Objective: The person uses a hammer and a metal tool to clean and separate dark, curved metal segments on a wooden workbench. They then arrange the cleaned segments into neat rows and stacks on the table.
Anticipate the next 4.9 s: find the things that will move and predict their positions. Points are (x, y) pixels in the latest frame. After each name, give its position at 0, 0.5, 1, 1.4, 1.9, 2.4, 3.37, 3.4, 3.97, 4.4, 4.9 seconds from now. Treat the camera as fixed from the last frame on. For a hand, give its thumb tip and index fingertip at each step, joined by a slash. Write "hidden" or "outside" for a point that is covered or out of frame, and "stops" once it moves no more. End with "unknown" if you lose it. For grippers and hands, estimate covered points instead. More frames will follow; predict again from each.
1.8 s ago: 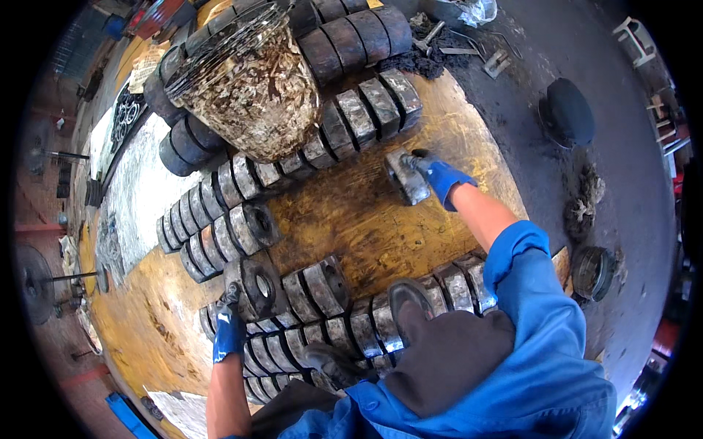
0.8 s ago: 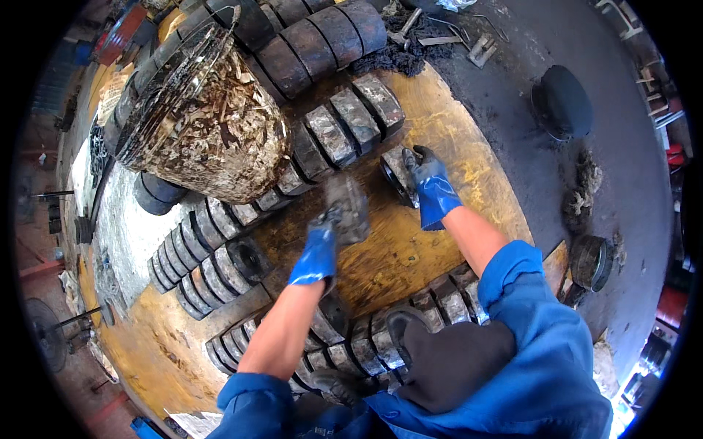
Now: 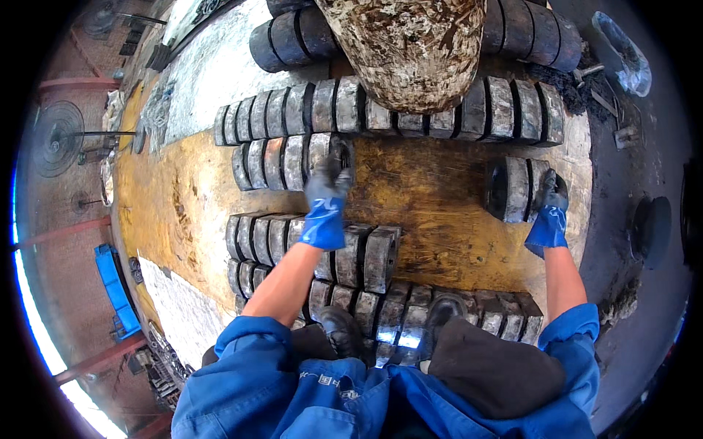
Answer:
curved metal segment: (538, 189) (532, 186) (537, 189) (536, 191) (525, 184) (534, 193) (535, 189) (536, 189) (521, 180) (528, 185) (540, 190)
curved metal segment: (327, 159) (321, 164) (327, 159) (334, 162) (386, 181) (482, 186) stops
curved metal segment: (295, 162) (295, 162) (295, 162) (295, 162) (295, 162) (295, 162) (308, 161) (309, 159) (338, 175) (449, 175) (448, 179)
left hand: (344, 167)/(333, 159) (334, 176)/(303, 166) (330, 165)/(308, 164) (323, 160)/(316, 167) (379, 169)/(382, 174) (446, 179)/(445, 175) (312, 162)/(291, 152) (315, 161)/(295, 150) (342, 168)/(338, 161) (456, 173)/(450, 171) (359, 156)/(345, 147)

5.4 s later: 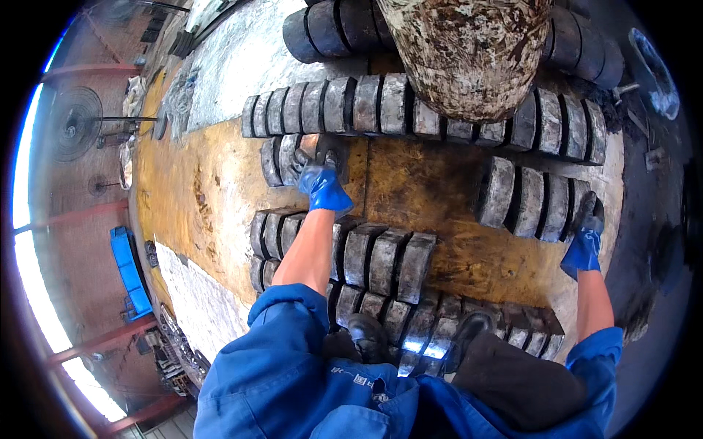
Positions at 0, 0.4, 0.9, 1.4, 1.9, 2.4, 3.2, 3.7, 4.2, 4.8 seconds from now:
curved metal segment: (578, 209) (577, 208) (576, 206) (580, 207) (563, 200) (569, 207) (577, 206) (577, 209) (570, 207) (575, 211)
rust-stained curved metal segment: (320, 157) (318, 157) (318, 158) (323, 156) (317, 164) (438, 171) (469, 186) stops
curved metal segment: (289, 160) (289, 160) (289, 160) (289, 160) (289, 160) (289, 160) (297, 163) (301, 160) (322, 168) (437, 172)
left hand: (333, 165)/(309, 155) (333, 165)/(303, 156) (323, 152)/(298, 153) (326, 162)/(308, 158) (328, 163)/(317, 157) (443, 172)/(443, 165) (296, 161)/(269, 154) (292, 158)/(272, 143) (316, 159)/(313, 152) (428, 173)/(430, 168)

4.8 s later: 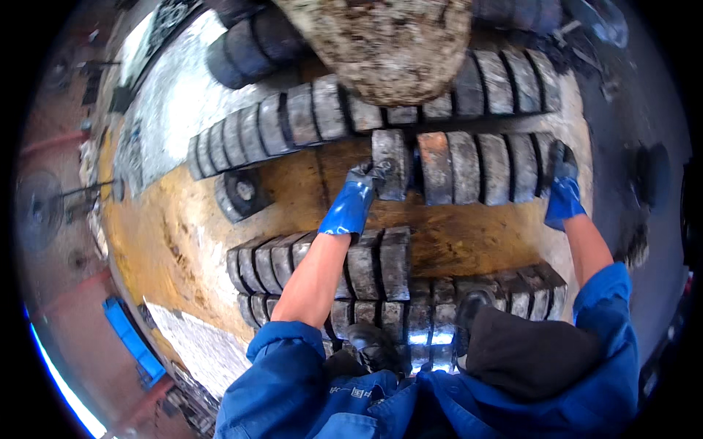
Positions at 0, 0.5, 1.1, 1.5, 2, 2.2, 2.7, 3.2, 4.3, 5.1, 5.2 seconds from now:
curved metal segment: (242, 193) (237, 197) (264, 191) (348, 177) (356, 172) (355, 171) (331, 184) (353, 174) (351, 169) (348, 176) (348, 176)
left hand: (382, 167)/(383, 161) (231, 195)/(216, 194) (250, 173)/(261, 175) (324, 159)/(319, 152) (352, 151)/(346, 151) (359, 154)/(347, 153) (312, 179)/(323, 176) (340, 168)/(347, 174) (358, 163)/(340, 157) (481, 166)/(451, 163) (482, 169)/(453, 165)
right hand: (557, 142)/(553, 144) (561, 145)/(554, 147) (553, 141)/(553, 142) (549, 138)/(548, 137) (551, 141)/(551, 141) (554, 142)/(552, 142) (554, 143)/(552, 144) (552, 144)/(549, 142) (548, 150)/(546, 151) (553, 144)/(548, 138) (557, 123)/(551, 113)

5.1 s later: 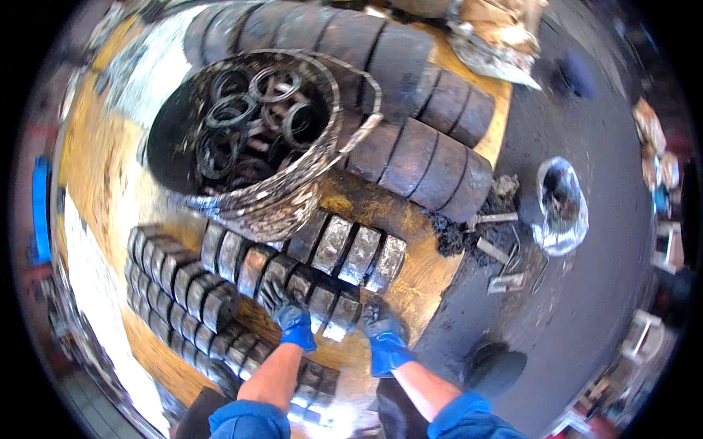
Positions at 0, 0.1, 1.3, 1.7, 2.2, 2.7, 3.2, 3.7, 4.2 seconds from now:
flat metal scraper tool: (492, 250) (492, 250) (492, 250) (492, 250) (492, 250) (492, 250) (492, 250) (492, 250) (508, 249)
left hand: (296, 293)/(273, 280) (297, 294)/(274, 281) (298, 287)/(278, 281) (298, 335)/(286, 329) (242, 413)/(235, 399) (286, 417)/(285, 402) outside/(301, 423) outside/(287, 433) unknown
right hand: (371, 308)/(375, 301) (378, 300)/(383, 289) (380, 244)/(378, 236) (403, 251)/(405, 237) (520, 280)/(523, 283) (503, 260)/(504, 256) (493, 255)/(494, 250) (502, 250)/(503, 245) (521, 231)/(519, 233)

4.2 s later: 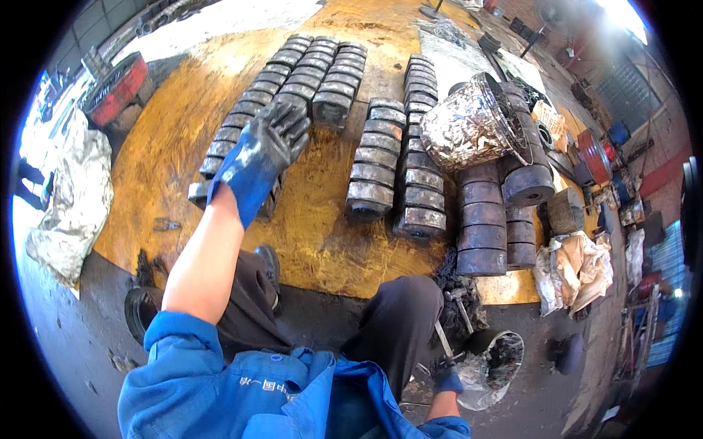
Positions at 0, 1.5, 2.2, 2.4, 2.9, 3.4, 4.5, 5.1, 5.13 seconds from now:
flat metal scraper tool: (444, 340) (347, 228) (317, 156) (309, 167) (306, 160) (295, 178) (330, 246) (337, 219) (337, 223)
right hand: (448, 358)/(446, 357) (359, 246)/(364, 249) (328, 160)/(330, 160) (321, 169)/(323, 168) (318, 164)/(315, 161) (312, 173)/(309, 173) (347, 250)/(343, 248) (351, 232)/(353, 229) (352, 234)/(353, 231)

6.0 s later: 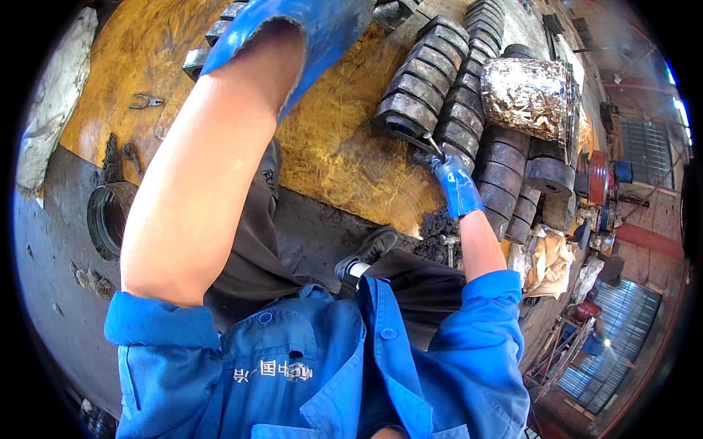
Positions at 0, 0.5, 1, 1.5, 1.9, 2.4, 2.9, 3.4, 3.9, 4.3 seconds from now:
flat metal scraper tool: (428, 146) (422, 146) (423, 133) (439, 131) (440, 132) (398, 114) (429, 144) (415, 134) (406, 142) (402, 145)
right hand: (433, 159)/(434, 152) (423, 158)/(424, 150) (427, 143)/(425, 146) (445, 143)/(447, 148) (443, 141)/(445, 144) (405, 127)/(408, 130) (433, 156)/(430, 146) (425, 151)/(421, 138) (413, 151)/(410, 149) (404, 160)/(403, 158)

